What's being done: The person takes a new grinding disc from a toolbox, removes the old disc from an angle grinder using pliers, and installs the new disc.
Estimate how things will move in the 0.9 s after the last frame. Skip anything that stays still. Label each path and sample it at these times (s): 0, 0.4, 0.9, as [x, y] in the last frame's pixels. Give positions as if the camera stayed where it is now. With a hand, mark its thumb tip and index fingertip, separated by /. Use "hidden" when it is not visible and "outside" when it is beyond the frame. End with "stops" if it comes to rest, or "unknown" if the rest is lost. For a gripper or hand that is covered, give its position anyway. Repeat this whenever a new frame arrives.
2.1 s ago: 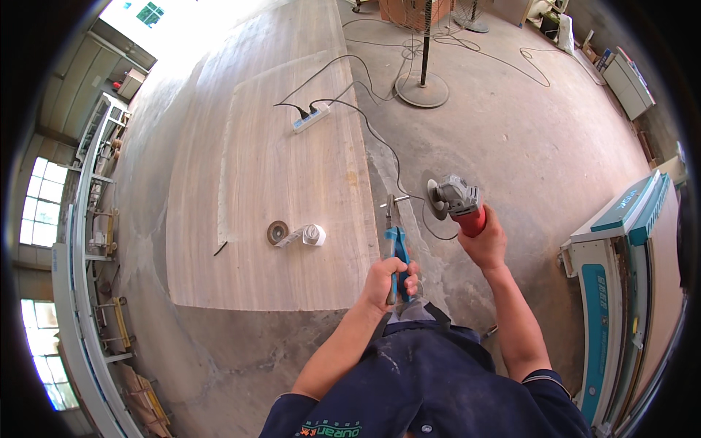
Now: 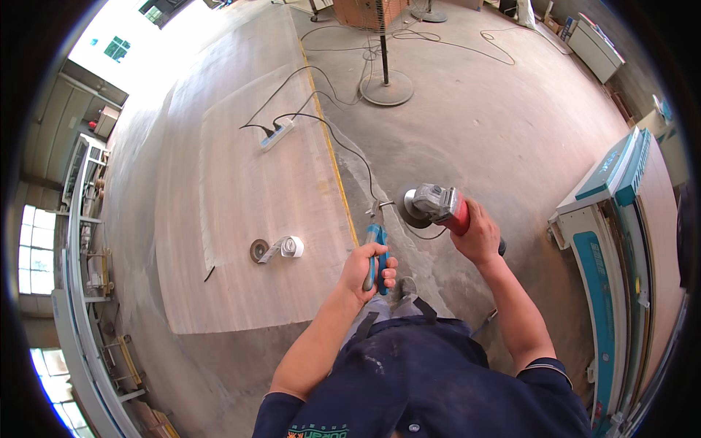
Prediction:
red and grey angle grinder: [442, 208] [455, 201] [453, 199]
blue-handled pliers: [376, 243] [390, 242] [391, 245]
small metal screw: [384, 204] [399, 204] [399, 205]
left hand: [383, 248]/[387, 250] [396, 244]/[398, 251] [394, 249]/[403, 251]
right hand: [458, 226]/[465, 201] [476, 213]/[480, 190] [470, 213]/[478, 190]

